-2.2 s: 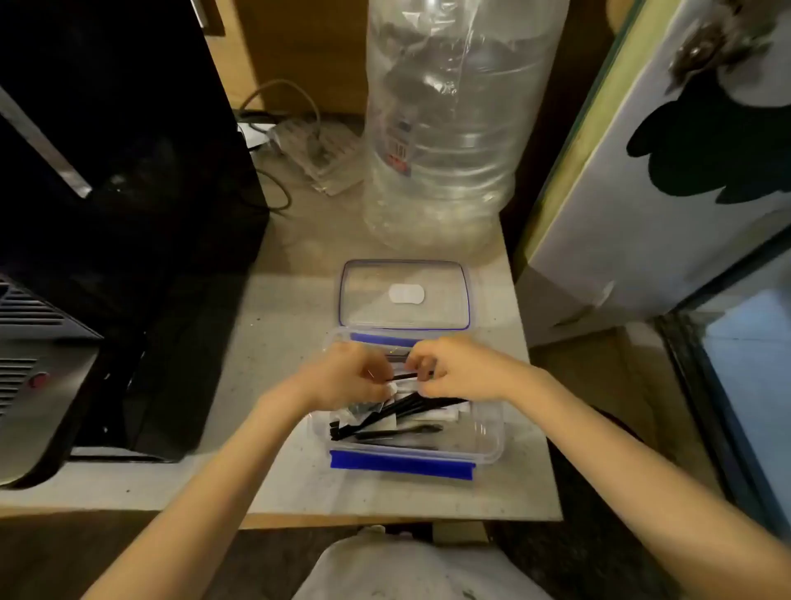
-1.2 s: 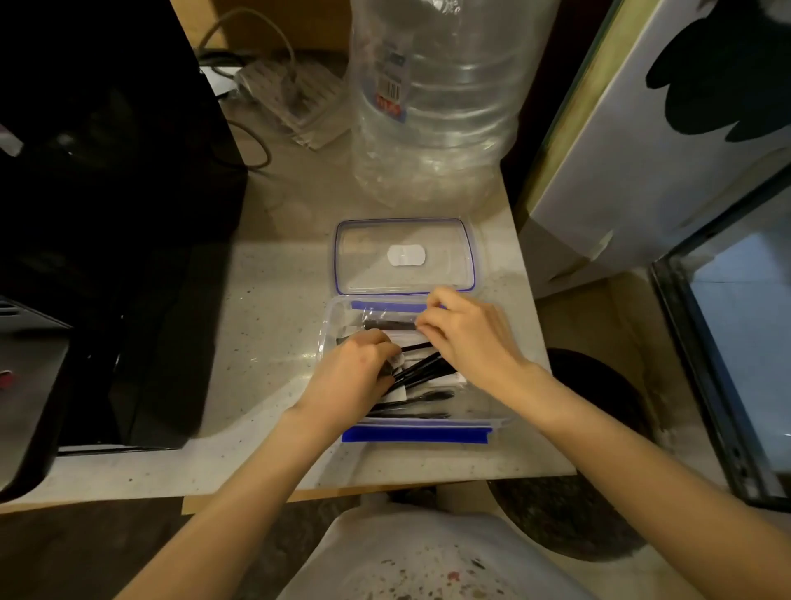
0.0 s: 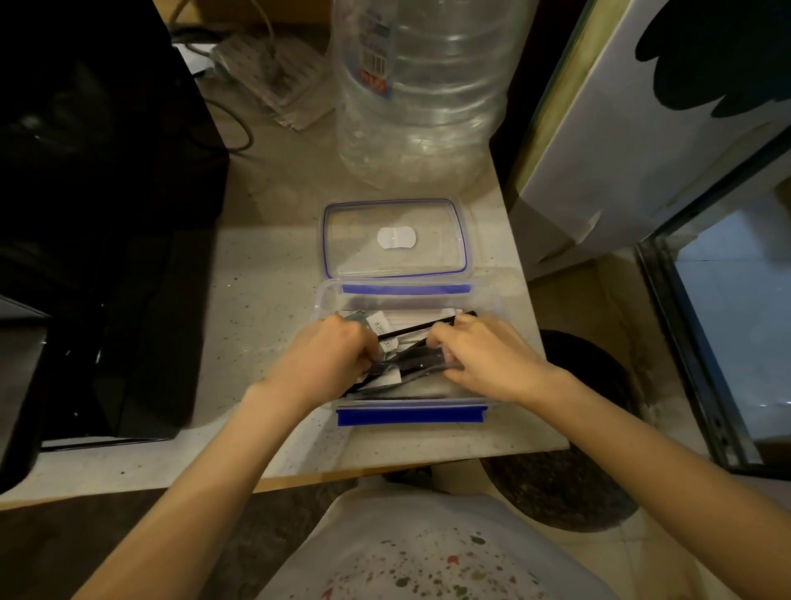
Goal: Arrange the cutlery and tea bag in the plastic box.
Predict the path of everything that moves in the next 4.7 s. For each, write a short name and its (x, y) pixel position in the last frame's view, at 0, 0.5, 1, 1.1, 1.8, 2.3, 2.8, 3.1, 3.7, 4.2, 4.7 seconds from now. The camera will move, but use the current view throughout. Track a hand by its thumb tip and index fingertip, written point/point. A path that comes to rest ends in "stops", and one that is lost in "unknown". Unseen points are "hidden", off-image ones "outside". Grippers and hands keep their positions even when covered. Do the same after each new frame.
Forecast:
plastic-wrapped black cutlery: (405, 367) (406, 357) (410, 338) (410, 336) (403, 345) (410, 339) (397, 345) (394, 344) (419, 356) (419, 381) (416, 390)
left hand: (373, 356)/(385, 350) (384, 347)/(395, 345) (388, 345)/(396, 333) (384, 343)/(391, 333) (384, 344)/(385, 338) (382, 341)/(391, 333) (388, 338)/(400, 335) (392, 318)/(401, 342) (395, 370)/(411, 355) (401, 378)/(404, 371) (399, 368)/(392, 367)
right hand: (436, 365)/(422, 337) (437, 344)/(420, 307) (429, 331)/(423, 302) (426, 337)/(428, 302) (414, 383)/(405, 387) (443, 347)/(423, 337) (425, 333)/(429, 339) (426, 339)/(427, 337) (434, 356)/(414, 326) (440, 366)/(435, 363) (447, 375)/(444, 383)

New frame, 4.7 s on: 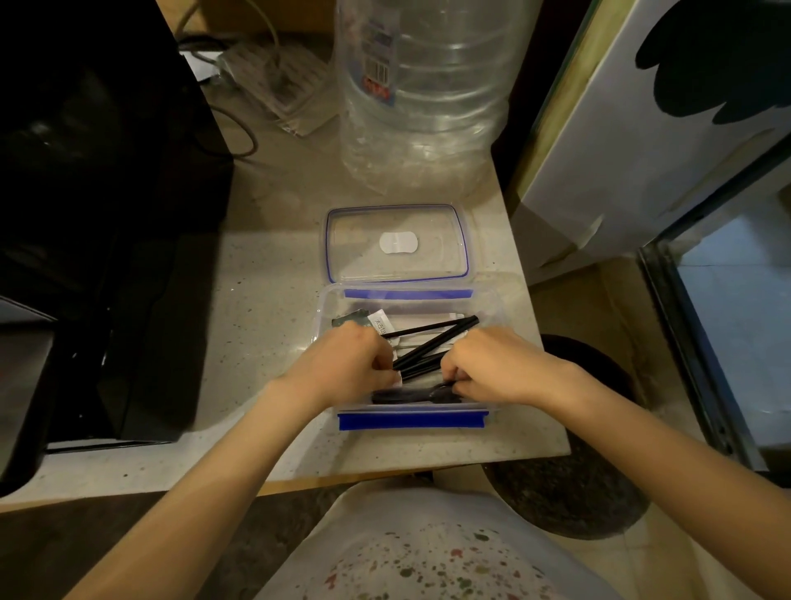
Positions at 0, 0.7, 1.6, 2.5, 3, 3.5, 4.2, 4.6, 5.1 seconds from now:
plastic-wrapped black cutlery: (418, 395) (394, 387) stops
bunch of black stirrers: (420, 354) (403, 362) (390, 360) (394, 365) (426, 354) stops
green and white tea bags: (365, 320) (365, 320) (380, 331) (384, 335) (377, 344) (375, 346) (435, 298) (435, 295) (402, 327)
left hand: (401, 373)/(393, 371) (388, 371)/(384, 366) (364, 330)/(373, 322) (376, 333)/(372, 331) (373, 322)/(405, 286) (363, 328)/(376, 318) (374, 330)/(393, 285) (414, 368)/(403, 336) (401, 354)/(387, 311)
right hand: (448, 380)/(446, 388) (417, 381)/(407, 376) (411, 357)/(399, 335) (412, 343)/(401, 337) (373, 346)/(391, 324) (382, 341)/(384, 342) (456, 277)/(453, 275) (458, 273)/(453, 270) (415, 307)/(411, 305)

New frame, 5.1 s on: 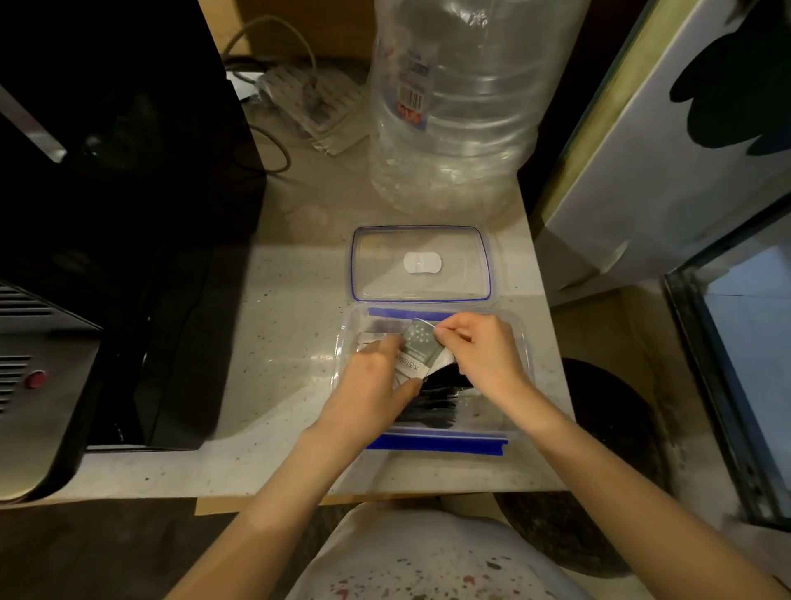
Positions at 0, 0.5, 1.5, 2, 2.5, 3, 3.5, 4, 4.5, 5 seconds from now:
green and white tea bags: (423, 348) (466, 325) (467, 339) (442, 339) (420, 359) (426, 363) (428, 365) (435, 369) (449, 325) (445, 320)
left hand: (421, 376)/(409, 331) (432, 370)/(401, 338) (392, 341)/(413, 347) (396, 353)/(414, 347) (379, 353)/(393, 342) (409, 359)/(403, 322) (414, 348)/(401, 339) (404, 345)/(413, 339) (408, 342)/(415, 336) (392, 348)/(407, 326)
right hand: (437, 328)/(433, 326) (497, 313)/(489, 310) (495, 326)/(487, 320) (461, 331)/(458, 327) (435, 333)/(425, 323) (430, 365)/(429, 320) (429, 370)/(426, 319) (439, 369)/(428, 347) (460, 330)/(460, 305) (456, 320)/(460, 306)

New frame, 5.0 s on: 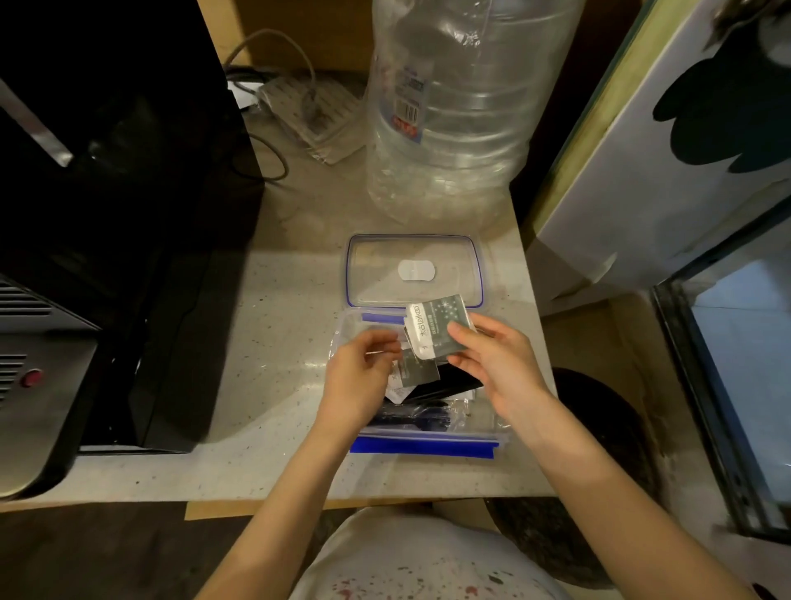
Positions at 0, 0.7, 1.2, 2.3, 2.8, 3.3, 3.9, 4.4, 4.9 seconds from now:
green and white tea bags: (438, 327) (421, 361) (446, 348) (432, 353) (422, 353) (420, 341) (421, 342) (423, 344) (415, 344)
left hand: (386, 353)/(400, 332) (387, 381)/(382, 336) (386, 379)/(390, 357) (413, 358)/(418, 337) (408, 346)/(413, 317) (410, 341)/(408, 316) (395, 324)/(402, 322) (397, 335)/(417, 333) (402, 359)/(418, 340)
right hand: (448, 326)/(452, 313) (425, 352)/(427, 341) (459, 336)/(450, 324) (435, 351)/(426, 329) (424, 351)/(419, 320) (433, 350)/(427, 323) stops

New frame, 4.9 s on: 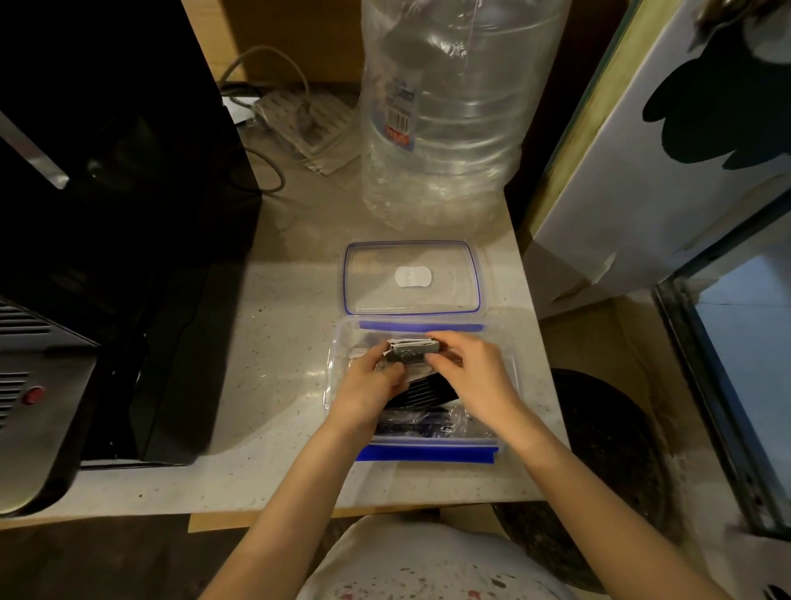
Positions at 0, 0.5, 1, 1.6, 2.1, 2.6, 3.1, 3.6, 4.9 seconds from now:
bunch of black stirrers: (423, 393) (423, 393) (423, 393) (423, 393) (423, 393) (423, 393) (423, 393) (441, 364) (423, 356)
green and white tea bags: (413, 350) (415, 346) (417, 343) (432, 369) (445, 371) (489, 377) (487, 393) (471, 403) (471, 403)
left hand: (400, 366)/(416, 346) (405, 359)/(413, 340) (405, 334)/(405, 336) (430, 356)/(435, 370) (443, 366)/(445, 368) (467, 380)/(473, 381) (456, 410)/(454, 409) (433, 408)/(436, 408) (407, 379)/(414, 362)
right hand: (429, 354)/(424, 328) (425, 353)/(416, 329) (427, 345)/(421, 336) (422, 420)/(419, 324) (430, 407)/(422, 334) (483, 363)/(470, 359) (480, 383)/(466, 378) (486, 374)/(485, 390) (430, 360)/(426, 365)

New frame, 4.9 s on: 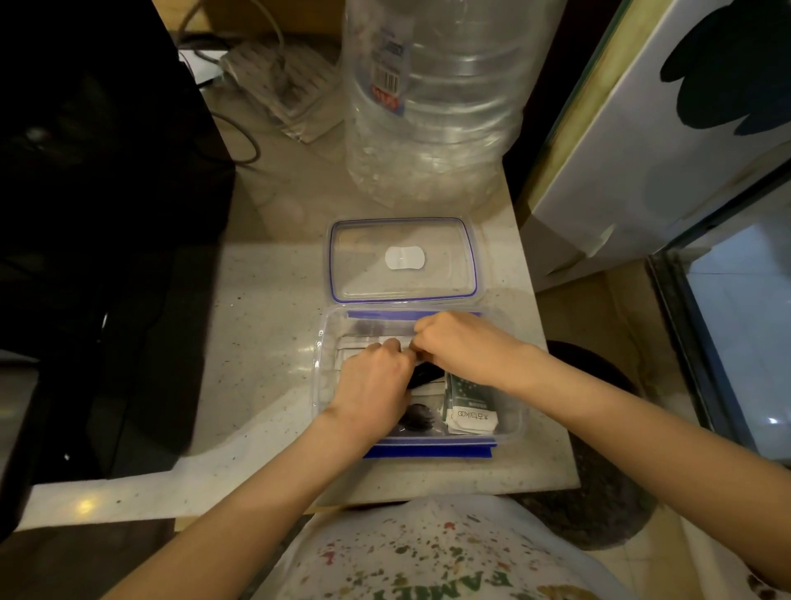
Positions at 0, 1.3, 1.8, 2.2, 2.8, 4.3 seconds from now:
bunch of black stirrers: (420, 374) (417, 349) (416, 335) (418, 332) (414, 327) (428, 344)
white paper-wrapped straws: (371, 345) (419, 382) (417, 375) (414, 377) (404, 383) (373, 343)
left hand: (400, 371)/(407, 352) (409, 366)/(405, 363) (404, 353)/(405, 333) (399, 353)/(409, 333) (399, 351)/(408, 342) (412, 358)/(420, 344)
right hand: (424, 350)/(420, 355) (435, 375)/(437, 374) (428, 379)/(420, 352) (420, 378)/(419, 352) (417, 388)/(410, 368) (425, 336)/(429, 353)

